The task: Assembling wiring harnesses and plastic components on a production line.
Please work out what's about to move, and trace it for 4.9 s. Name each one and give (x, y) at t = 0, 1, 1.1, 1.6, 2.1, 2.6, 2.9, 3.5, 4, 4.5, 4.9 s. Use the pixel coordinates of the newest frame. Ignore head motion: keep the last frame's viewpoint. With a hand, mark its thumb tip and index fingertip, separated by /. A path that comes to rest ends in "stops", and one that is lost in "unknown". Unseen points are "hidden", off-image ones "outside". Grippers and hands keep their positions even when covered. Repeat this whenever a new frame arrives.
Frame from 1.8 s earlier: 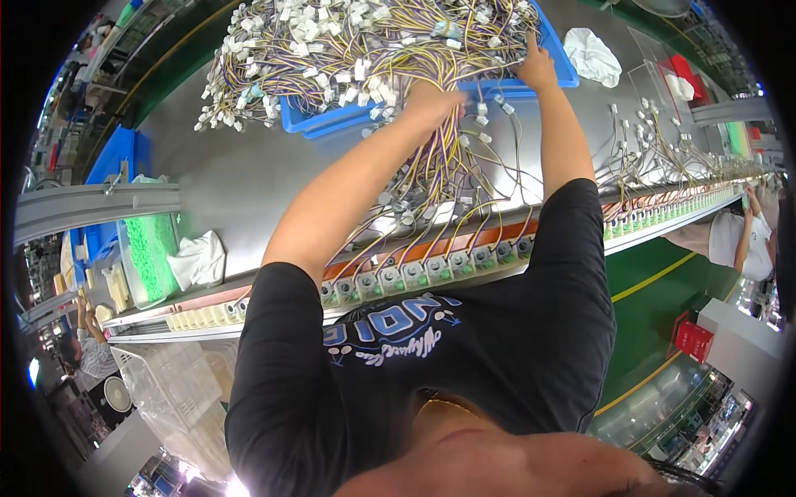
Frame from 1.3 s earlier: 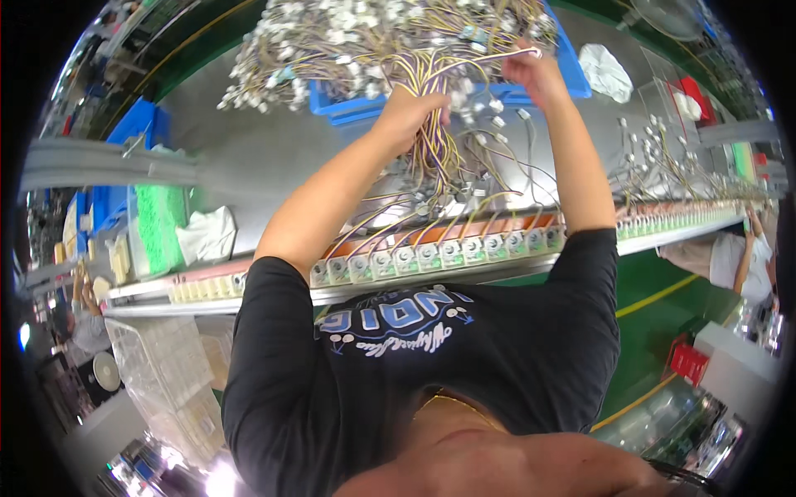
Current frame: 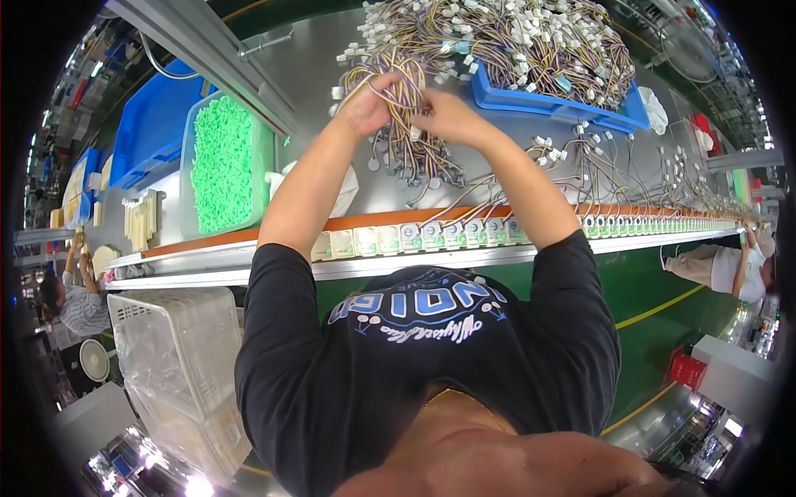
bundle of yellow and purple wired motors: (400, 106) (414, 89) (422, 64) (415, 75) (406, 86) (376, 111) stops
small round motor with wire lead: hidden hidden hidden hidden hidden hidden hidden (288, 201) (321, 172) (365, 191) (375, 203)
left hand: (398, 71)/(416, 73) (383, 77)/(380, 79) (376, 66)/(372, 70) (388, 37)/(388, 43) (378, 69)/(378, 69) (367, 90)/(363, 77) (379, 60)/(379, 49) (304, 197)/(306, 205) (327, 177)/(320, 165) (366, 200)/(360, 181) (382, 215)/(371, 200)
right hand: (415, 118)/(419, 106) (470, 94)/(468, 88) (507, 61)/(508, 58) (455, 38)/(457, 43) (487, 31)/(489, 21) (437, 25)/(434, 35) outside/(367, 5) (391, 30)/(396, 33) (503, 40)/(506, 44) (372, 189)/(371, 189) (386, 197)/(383, 196)

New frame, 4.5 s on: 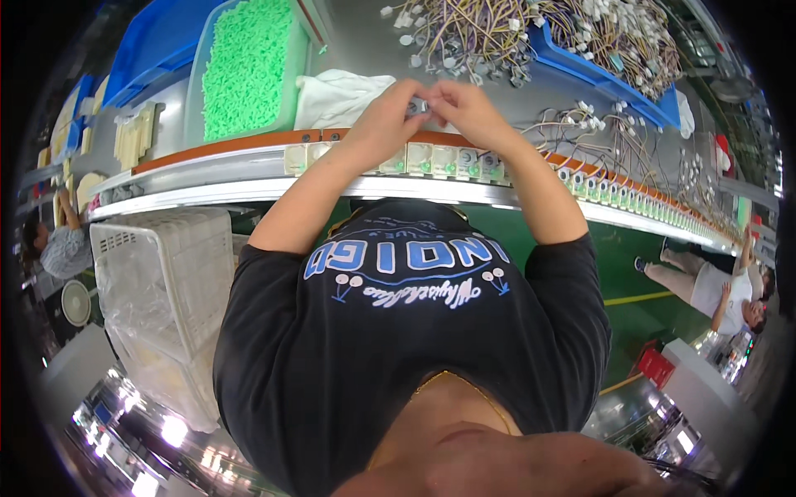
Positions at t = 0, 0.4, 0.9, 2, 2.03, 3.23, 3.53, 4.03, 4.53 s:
small round motor with wire lead: (418, 107) (427, 122) (450, 136) (441, 160) stops
small round motor with wire lead: hidden hidden hidden hidden hidden (357, 93) (374, 80) (402, 95) (410, 108)
left hand: (426, 114)/(423, 93) (439, 134)/(429, 115) (437, 159)/(439, 126) (431, 160)/(432, 144) (431, 160)/(431, 144) (373, 101)/(371, 90) (388, 91)/(396, 70) (400, 84)/(421, 87) (416, 111)/(420, 97)
right hand: (431, 105)/(429, 106) (446, 116)/(442, 114) (455, 139)/(453, 132) (496, 63)/(493, 48) (484, 48)/(480, 31) outside outside (493, 87)/(491, 75) (423, 112)/(425, 115)

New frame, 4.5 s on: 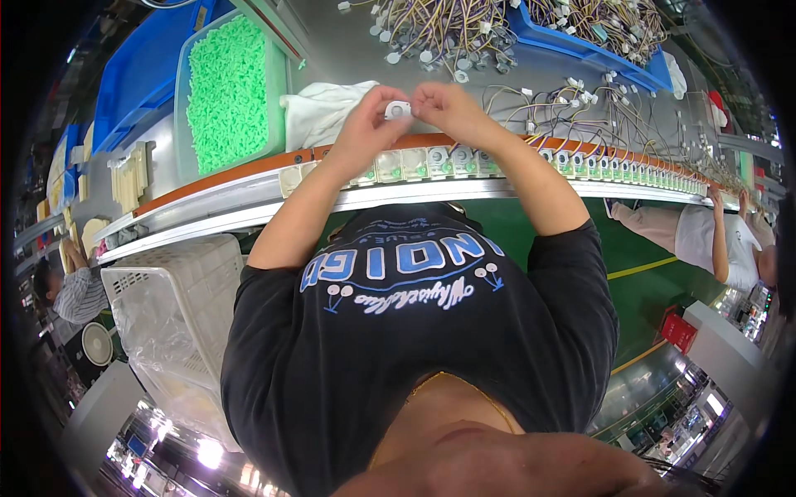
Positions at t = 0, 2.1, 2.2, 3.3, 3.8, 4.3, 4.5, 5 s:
small round motor with wire lead: (398, 112) (417, 162) stops
small round motor with wire lead: hidden hidden hidden (328, 80) (314, 94) (386, 114) (361, 99) (391, 105)
left hand: (404, 114)/(406, 98) (402, 162)/(402, 140) (404, 161)/(404, 139) (371, 51)/(369, 68) (339, 93)/(338, 90) (402, 117)/(395, 110) (375, 107)/(368, 99) (402, 112)/(393, 96)
right hand: (412, 114)/(414, 116) outside outside outside outside outside outside (480, 100)/(470, 75)

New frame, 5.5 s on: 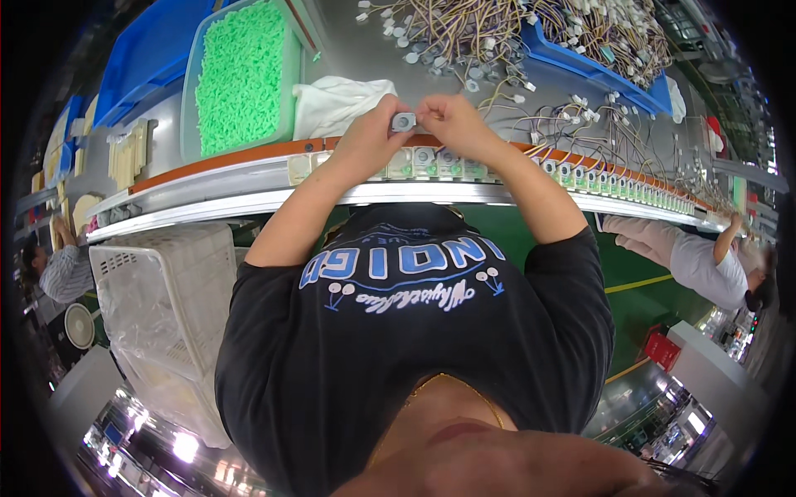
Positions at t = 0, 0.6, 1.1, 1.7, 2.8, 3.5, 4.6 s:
small round motor with wire lead: (403, 122) (403, 148) (399, 151) stops
left hand: (411, 134)/(402, 114) (394, 173)/(394, 131) (396, 174)/(393, 142) (394, 161)/(392, 144) (390, 149)/(386, 132) (376, 44)/(375, 27) outside
right hand: (414, 122)/(418, 126) (414, 145)/(412, 137) (407, 166)/(403, 157) (410, 161)/(405, 153) (432, 15)/(433, 3) outside outside

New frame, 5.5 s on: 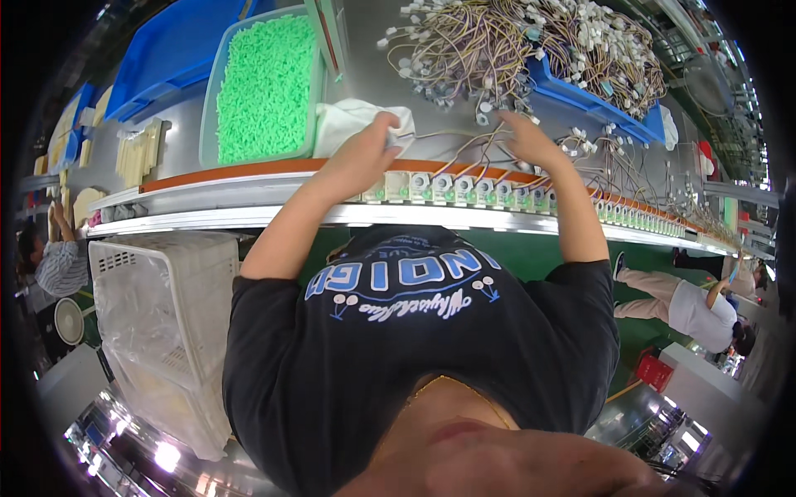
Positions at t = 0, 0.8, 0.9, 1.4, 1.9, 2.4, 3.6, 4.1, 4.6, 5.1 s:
small round motor with wire lead: (391, 137) (392, 158) (390, 161) (394, 172) (398, 182) stops
small round motor with wire lead: hidden hidden hidden hidden hidden hidden (320, 89) (362, 124) (359, 144) (382, 153)
left hand: (396, 148)/(392, 125) (396, 167)/(395, 146) (397, 173)/(396, 148) (392, 200)/(391, 164) (395, 185)/(392, 168) (393, 181)/(389, 168) (335, 89)/(331, 86) (373, 104)/(370, 122) (374, 152)/(369, 133) (373, 184)/(375, 145)
right hand: (505, 132)/(500, 114) (406, 160)/(402, 150) (403, 163)/(400, 155) (404, 186)/(396, 172) (423, 159)/(423, 152) (463, 87)/(461, 76) (585, 33)/(582, 42) (378, 127)/(379, 121) (380, 142)/(378, 135) (392, 153)/(393, 145)

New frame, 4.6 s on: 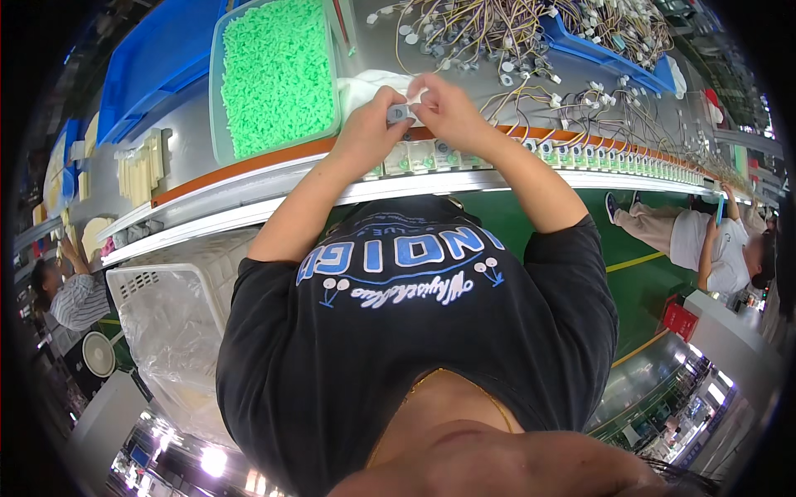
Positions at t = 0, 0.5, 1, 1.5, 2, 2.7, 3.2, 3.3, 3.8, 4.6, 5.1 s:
small round motor with wire lead: (398, 114) (426, 121) (422, 137) (418, 151) (421, 151) (419, 151) (419, 151) (419, 151) (419, 151) hidden hidden
small round motor with wire lead: hidden hidden hidden hidden hidden (408, 39) (358, 106) (384, 103) (399, 109) (395, 130) (392, 127)
left hand: (411, 121)/(403, 103) (415, 154)/(411, 114) (417, 172)/(412, 134) (414, 156)/(410, 141) (413, 154)/(411, 125) (409, 42)/(412, 33) (373, 107)/(376, 94) (396, 104)/(399, 84) (401, 93)/(402, 102) (397, 143)/(389, 125) (396, 149)/(388, 125)
right hand: (415, 110)/(411, 104) (432, 120)/(431, 112) (427, 157)/(420, 145) (443, 128)/(444, 121) (401, 62)/(410, 49) outside (524, 82)/(526, 76) (477, 73)/(472, 58) (404, 104)/(408, 109) (407, 138)/(397, 122) (402, 130)/(400, 122)

